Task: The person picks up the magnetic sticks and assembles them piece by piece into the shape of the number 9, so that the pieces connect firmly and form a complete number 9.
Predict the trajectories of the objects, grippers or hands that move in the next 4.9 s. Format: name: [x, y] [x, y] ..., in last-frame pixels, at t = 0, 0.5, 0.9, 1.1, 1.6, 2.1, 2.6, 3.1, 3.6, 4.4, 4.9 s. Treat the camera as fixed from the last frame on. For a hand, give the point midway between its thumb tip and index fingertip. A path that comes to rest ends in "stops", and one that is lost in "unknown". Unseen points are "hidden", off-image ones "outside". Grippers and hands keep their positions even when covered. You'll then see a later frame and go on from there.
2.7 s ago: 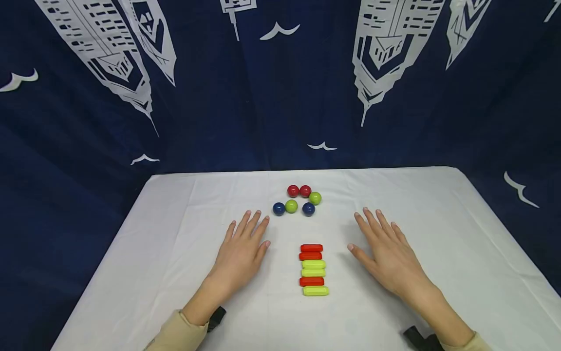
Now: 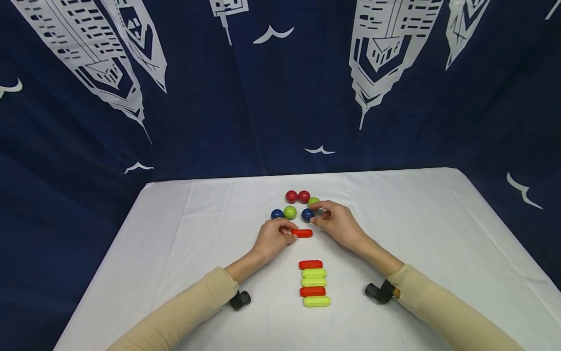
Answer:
red magnetic stick: [310, 264] [310, 264] [310, 264] [310, 264] [310, 264] [310, 264] [310, 264] [310, 264] [312, 264] [301, 252] [285, 242]
blue magnetic ball: [308, 215] [311, 218] [319, 227] stops
blue magnetic ball: [277, 215] [277, 215] [277, 215] [277, 215] [277, 215] [277, 219] [284, 228] stops
left hand: [303, 234] [303, 234] [303, 233] [303, 233] [288, 221] [287, 217] [294, 227] [291, 228] [314, 259] [305, 252] [290, 239]
right hand: [316, 215] [313, 218] [324, 226] [323, 229] [320, 229] [320, 228] stops

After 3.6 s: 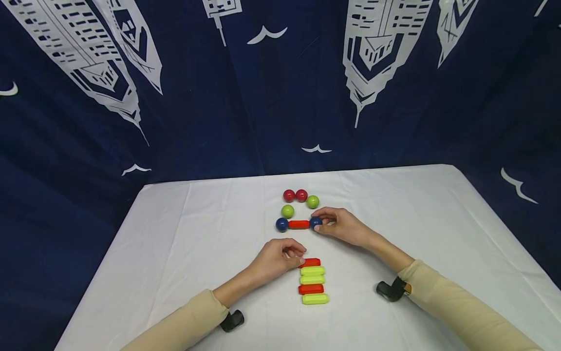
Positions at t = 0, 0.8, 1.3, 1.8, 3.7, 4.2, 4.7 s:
red magnetic stick: [309, 262] [298, 251] [282, 241] stops
green magnetic ball: [288, 212] [288, 212] [288, 212] [288, 212] [264, 225] [271, 251] [281, 255]
left hand: [311, 257] [302, 250] [287, 238] [287, 235] [272, 223] [279, 249] [290, 255]

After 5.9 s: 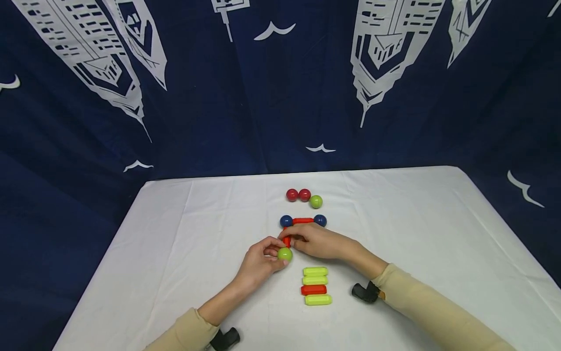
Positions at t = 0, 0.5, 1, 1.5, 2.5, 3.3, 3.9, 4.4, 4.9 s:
yellow-green magnetic stick: [316, 272] [316, 272] [314, 272] [310, 257] [305, 254] stops
yellow-green magnetic stick: [316, 281] [316, 281] [316, 281] [316, 281] [316, 281] [321, 271] [328, 239] [324, 236] [323, 237]
right hand: [291, 242] [298, 242] [320, 269] [316, 257] [326, 261] [326, 272] [334, 238] [331, 232] [336, 233]

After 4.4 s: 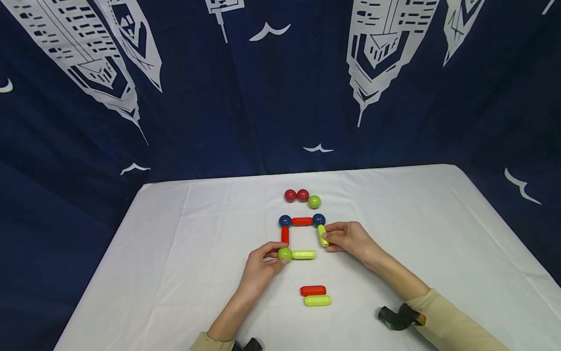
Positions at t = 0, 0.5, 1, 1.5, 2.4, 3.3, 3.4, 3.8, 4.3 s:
green magnetic ball: [314, 202] [314, 202] [314, 202] [314, 201] [329, 204] [325, 251] stops
right hand: [329, 233] [334, 233] [337, 214] [323, 199] [334, 204] [330, 254] [328, 256] [328, 253] [327, 242]

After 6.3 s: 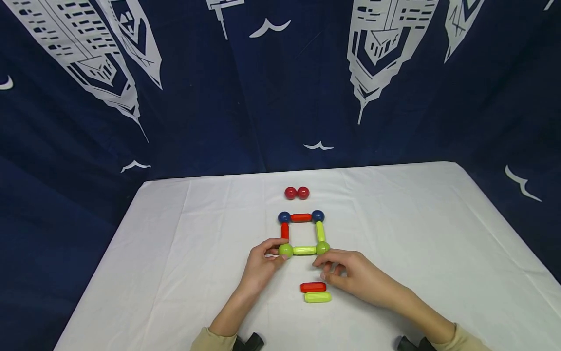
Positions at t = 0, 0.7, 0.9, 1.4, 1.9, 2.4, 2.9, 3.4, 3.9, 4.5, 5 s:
red magnetic stick: [313, 287] [315, 283] [324, 273] [327, 269] [327, 269] stops
red magnetic ball: [303, 193] [303, 193] [303, 193] [303, 193] [303, 193] [303, 193] [303, 193] [302, 193] [315, 196] [338, 250] [336, 286]
right hand: [324, 273] [318, 284] [327, 276] [333, 267] [334, 264] [338, 221] [316, 193] [308, 194] [320, 198] [342, 254] [338, 287]

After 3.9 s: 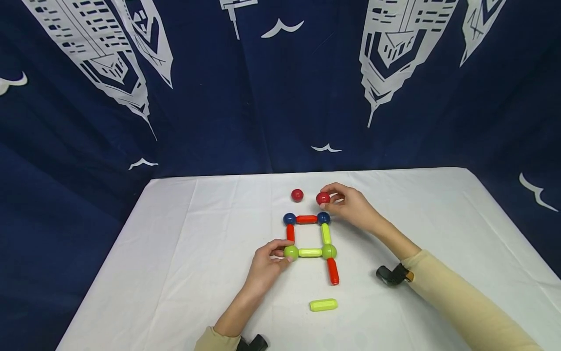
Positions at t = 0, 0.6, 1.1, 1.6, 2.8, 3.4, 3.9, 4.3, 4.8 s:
yellow-green magnetic stick: [323, 304] [323, 304] [323, 304] [323, 304] [324, 306] [314, 297] [315, 290] stops
red magnetic ball: [323, 199] [346, 254] [343, 291] [336, 291] stops
left hand: [299, 252] [300, 251] [299, 250] [298, 249] [324, 299] [320, 301] [319, 292] [308, 279] [280, 219]
right hand: [327, 201] [350, 259] [345, 292] stops

